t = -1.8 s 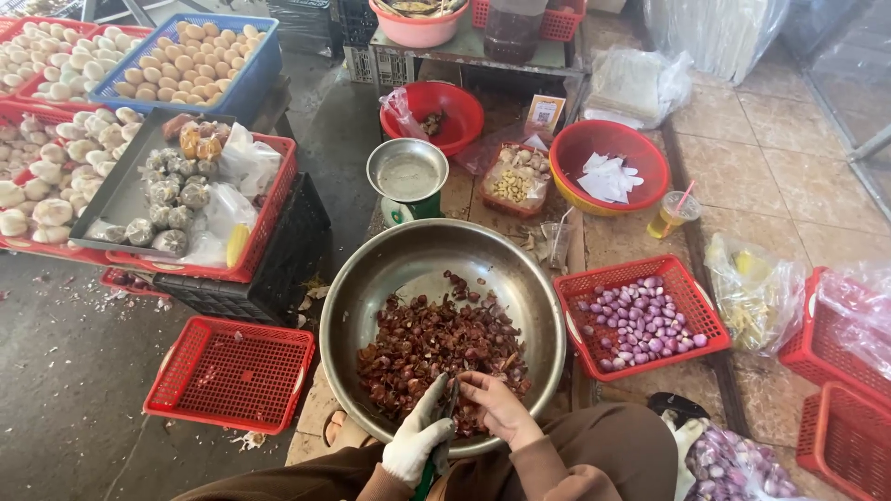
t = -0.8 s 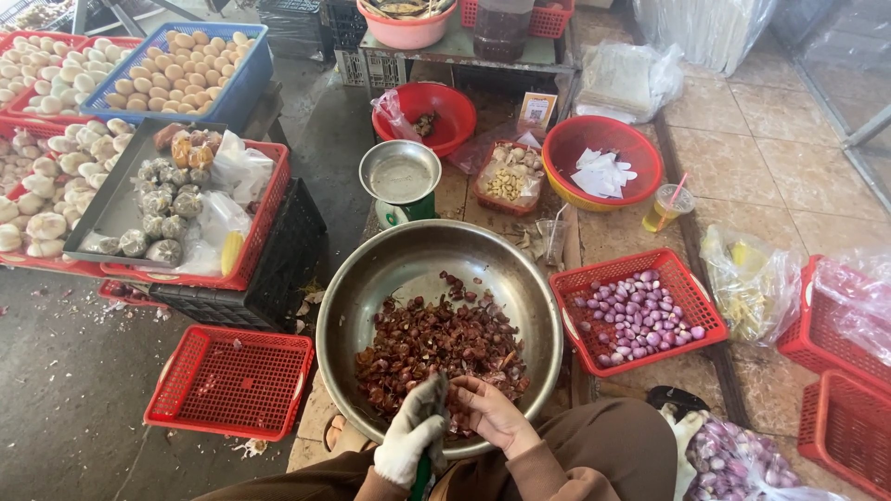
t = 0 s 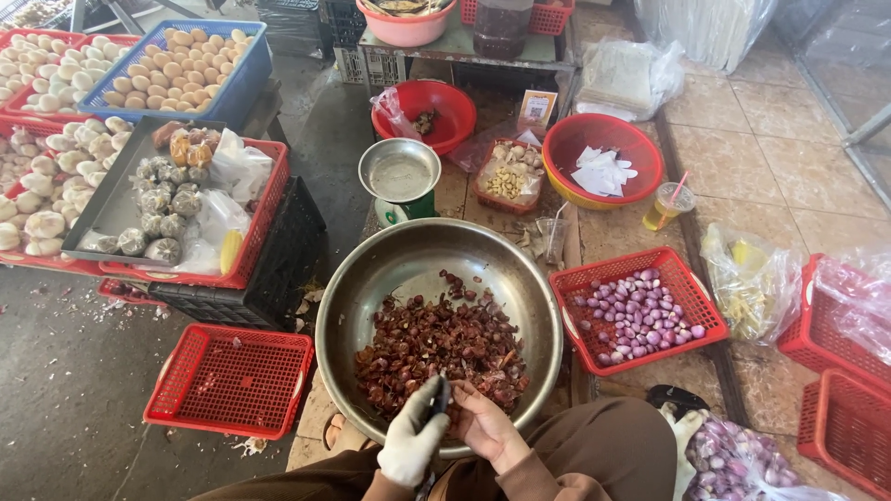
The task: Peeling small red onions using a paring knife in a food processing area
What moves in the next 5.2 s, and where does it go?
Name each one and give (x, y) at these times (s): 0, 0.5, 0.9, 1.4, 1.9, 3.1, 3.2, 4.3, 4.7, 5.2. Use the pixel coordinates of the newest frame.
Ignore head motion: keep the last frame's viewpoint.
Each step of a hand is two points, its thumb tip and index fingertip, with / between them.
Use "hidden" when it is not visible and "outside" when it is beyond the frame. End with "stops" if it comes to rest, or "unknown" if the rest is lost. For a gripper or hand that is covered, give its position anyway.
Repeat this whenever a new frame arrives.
green-handled paring knife: (436, 422) (444, 425) (425, 439) (429, 446) (429, 446) (434, 446) (445, 429) (430, 444) (422, 434) (423, 437)
left hand: (444, 418)/(437, 377) (449, 429)/(449, 386) (436, 418)/(431, 372) (434, 416)/(435, 384) (433, 407)/(435, 395) (449, 429)/(437, 375) (454, 428)/(448, 384) (439, 415)/(436, 379) (428, 406)/(418, 372) (428, 406)/(420, 369)
right hand: (454, 391)/(451, 387) (461, 388)/(452, 379) (456, 396)/(445, 376) (454, 394)/(451, 381) (446, 401)/(442, 389) (458, 391)/(459, 379) (458, 389)/(459, 378) (455, 391)/(449, 373) (455, 395)/(448, 374) (489, 368)/(484, 356)

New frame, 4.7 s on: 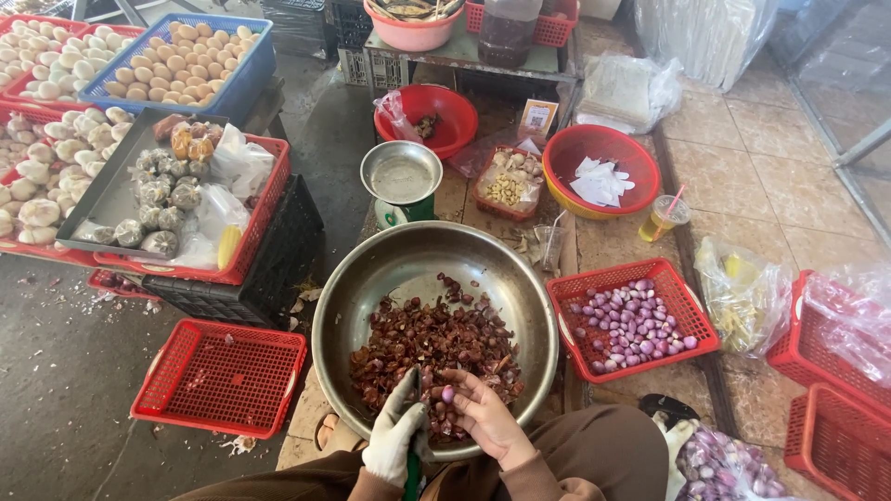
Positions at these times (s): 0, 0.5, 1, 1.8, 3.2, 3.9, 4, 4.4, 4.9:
small red onion: hidden hidden hidden (464, 373) (439, 391) stops
left hand: (423, 406)/(414, 372) (423, 406)/(416, 369) (423, 405)/(414, 370) (415, 404)/(404, 368) (431, 413)/(435, 385) (416, 405)/(412, 376) (411, 404)/(397, 368) (445, 424)/(435, 379) (441, 428)/(426, 375)
right hand: (450, 396)/(444, 375) (483, 371)/(479, 359) (435, 419)/(422, 401) (466, 380)/(461, 368) (445, 392)/(439, 381) (452, 389)/(445, 374) stops

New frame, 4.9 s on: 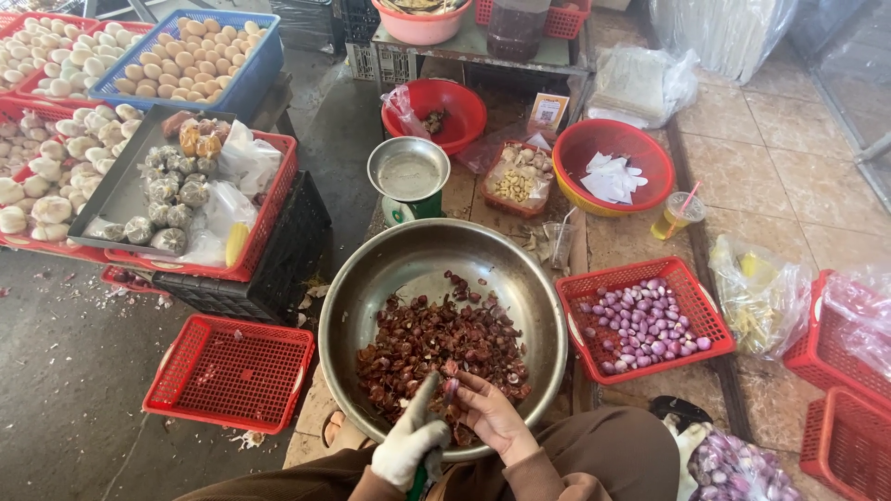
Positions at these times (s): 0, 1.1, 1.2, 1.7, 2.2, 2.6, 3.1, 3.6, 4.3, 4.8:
green-handled paring knife: (427, 445) (435, 445) (436, 437) (432, 443) (441, 426) (419, 438) (417, 439) (373, 434) (380, 436) (390, 439)
left hand: (448, 428)/(433, 374) (451, 424)/(439, 377) (448, 418)/(442, 381) (446, 421)/(436, 379) (450, 426)/(446, 383) (423, 404)/(415, 372) (427, 411)/(414, 370) (363, 392)/(351, 369) (370, 388)/(363, 361) (390, 393)/(378, 366)
right hand: (459, 391)/(453, 372) (454, 391)/(449, 375) (455, 391)/(451, 375) (459, 384)/(456, 371) (458, 392)/(457, 379) (462, 388)/(452, 370) (476, 348)/(476, 334) (375, 330)/(389, 315) (481, 420)/(495, 428) (456, 388)/(449, 398)

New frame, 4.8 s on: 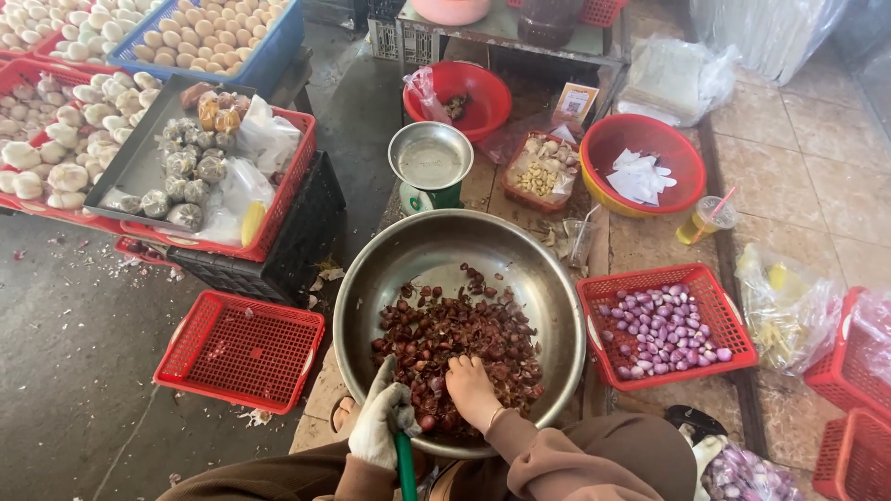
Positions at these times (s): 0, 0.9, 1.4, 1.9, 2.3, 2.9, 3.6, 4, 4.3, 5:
green-handled paring knife: (400, 431) (449, 430) (438, 431) (448, 428) (443, 442) (454, 428) (430, 432) (450, 424) (437, 438) (450, 439)
small red onion: (454, 370) (468, 390) (466, 380) (462, 394) (457, 394) (468, 389) (460, 385) (468, 386) stops
left hand: (402, 385)/(389, 356) (460, 412)/(457, 385) (447, 408)/(442, 368) (458, 413)/(451, 394) (455, 413)/(452, 400) (466, 421)/(456, 374) (437, 400)/(430, 370) (462, 415)/(455, 379) (446, 405)/(442, 373) (466, 426)/(455, 375)
right hand: (465, 381)/(458, 391) (461, 398)/(462, 381) (474, 382)/(471, 369) (459, 393)/(465, 388) (455, 399)/(447, 381) (468, 387)/(467, 377) (468, 390)/(461, 369) (467, 387)/(468, 375) stops

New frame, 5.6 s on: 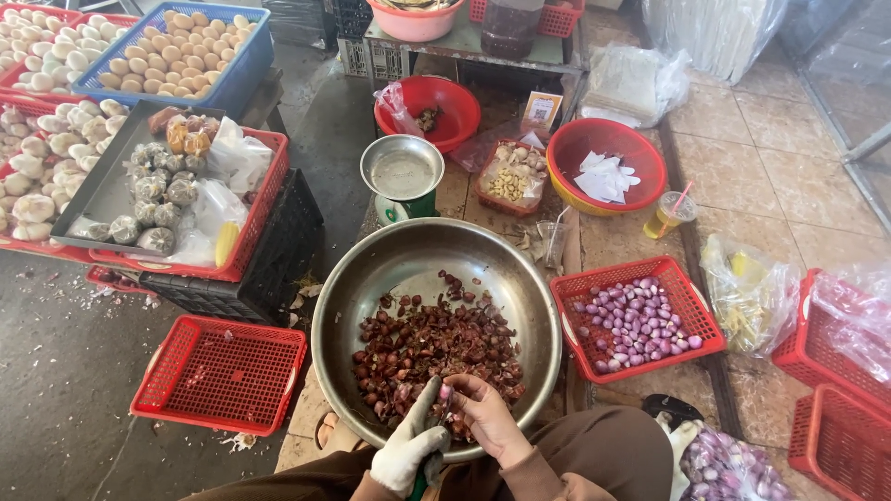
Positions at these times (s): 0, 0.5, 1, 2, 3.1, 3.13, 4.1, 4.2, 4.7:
green-handled paring knife: (429, 445) (433, 437) (435, 426) (428, 442) (425, 445) (425, 445) (432, 450) (434, 447) (421, 446)
left hand: (447, 428)/(436, 379) (443, 415)/(434, 380) (446, 414)/(437, 380) (439, 423)/(439, 381) (440, 430)/(434, 379) (442, 431)/(435, 380) (449, 437)/(444, 383) (448, 432)/(446, 389) (425, 413)/(431, 389)

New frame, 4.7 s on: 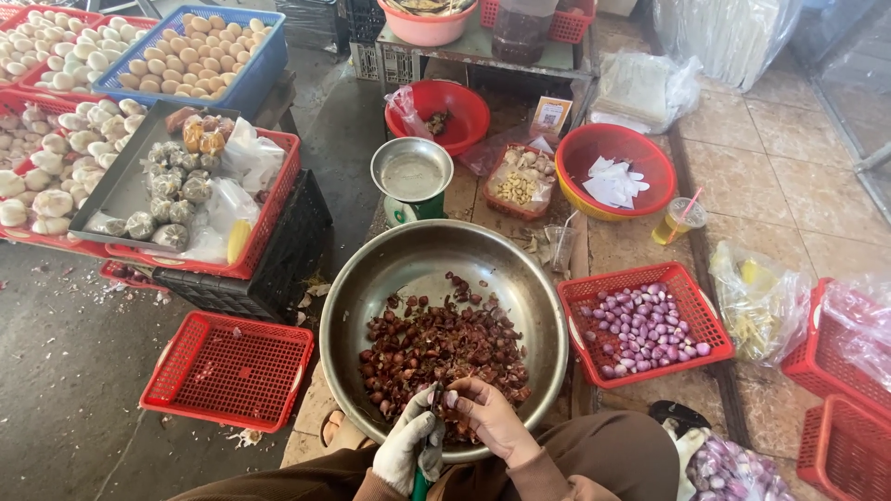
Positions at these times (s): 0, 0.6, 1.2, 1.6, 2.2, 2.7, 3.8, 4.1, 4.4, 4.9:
green-handled paring knife: (426, 445) (430, 449) (429, 444) (431, 442) (402, 434) (409, 449) (423, 455) (395, 432) (433, 429) (416, 442)
small red onion: hidden hidden hidden hidden (439, 403) (433, 399) (448, 394) stops
left hand: (431, 413)/(437, 389) (447, 423)/(445, 394) (444, 416)/(440, 388) (445, 414)/(437, 383) (405, 399)/(383, 356) (430, 420)/(417, 373) (442, 422)/(448, 390) (400, 399)/(381, 357) (447, 426)/(442, 377) (427, 412)/(420, 370)
right hand: (452, 398)/(450, 388) (451, 404)/(452, 392) (454, 393)/(450, 384) (459, 391)/(458, 381) (444, 403)/(439, 398) (435, 406)/(432, 385) (450, 394)/(437, 380) (450, 394)/(444, 374) (456, 386)/(452, 377) (457, 387)/(445, 375)

